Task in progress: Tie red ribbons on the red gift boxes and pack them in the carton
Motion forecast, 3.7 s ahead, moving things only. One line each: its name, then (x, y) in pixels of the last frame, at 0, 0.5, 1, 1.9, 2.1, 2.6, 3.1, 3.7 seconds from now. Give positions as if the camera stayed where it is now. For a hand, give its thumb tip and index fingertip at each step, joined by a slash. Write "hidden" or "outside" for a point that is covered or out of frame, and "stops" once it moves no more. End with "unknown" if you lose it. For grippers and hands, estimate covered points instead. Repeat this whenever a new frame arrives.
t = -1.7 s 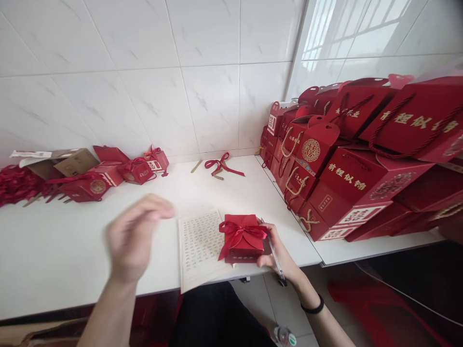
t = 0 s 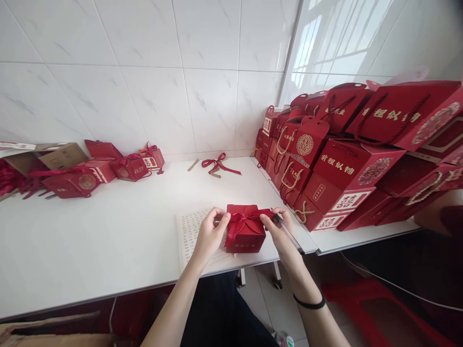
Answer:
red gift box with ribbon bow: (245, 228) (245, 229) (246, 229) (246, 229) (246, 229) (243, 228) (236, 224) (229, 216)
clear pen with black grip: (288, 232) (292, 235) (292, 235) (291, 238) (291, 239) (285, 242) (291, 273) (291, 260)
white card with red print: hidden hidden hidden (349, 235) (349, 235) (349, 235) (349, 235) (274, 233)
left hand: (229, 214)/(228, 220) (233, 216)/(234, 218) (236, 210)/(231, 220) (234, 209)/(231, 217) (236, 214)/(235, 217) (231, 209)/(230, 210) (221, 208)/(221, 204) (251, 244)/(253, 247)
right hand: (264, 213)/(273, 214) (268, 212)/(277, 215) (268, 213)/(276, 216) (268, 215)/(277, 218) (269, 215)/(277, 217) (265, 216)/(273, 218) (276, 250)/(274, 243) (272, 246)/(273, 232)

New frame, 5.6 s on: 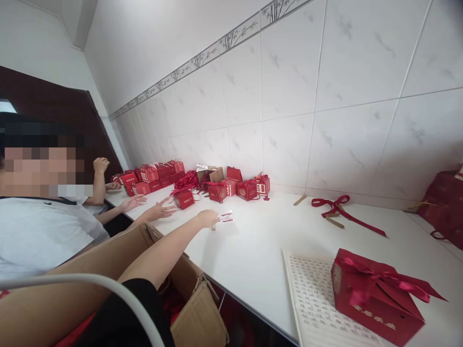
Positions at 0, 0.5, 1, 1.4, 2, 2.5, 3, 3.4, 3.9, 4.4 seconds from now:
red gift box with ribbon bow: (376, 294) (376, 294) (376, 294) (366, 282) (363, 282) (366, 285) (360, 283) (356, 281) (359, 283) (360, 285)
white card with red print: (226, 217) (210, 201) (196, 187) stops

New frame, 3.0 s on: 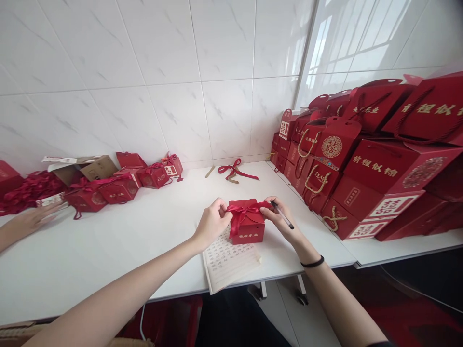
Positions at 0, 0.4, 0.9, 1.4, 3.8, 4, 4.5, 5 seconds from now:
red gift box with ribbon bow: (246, 222) (244, 221) (246, 222) (247, 223) outside outside hidden hidden
clear pen with black grip: (282, 214) (282, 214) (283, 214) (287, 212) hidden hidden (287, 248) (301, 243)
left hand: (227, 214)/(225, 214) (224, 214)/(217, 217) (232, 204)/(231, 216) (231, 208)/(227, 224) outside outside unknown

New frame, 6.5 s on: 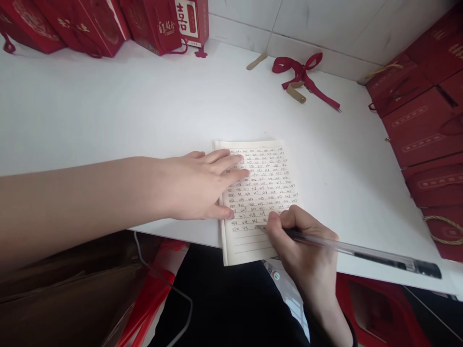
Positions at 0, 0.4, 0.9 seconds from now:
clear pen with black grip: (349, 249) (357, 244) (362, 242)
right hand: (274, 214)/(291, 242) (278, 214)/(297, 242) (280, 216)/(303, 243)

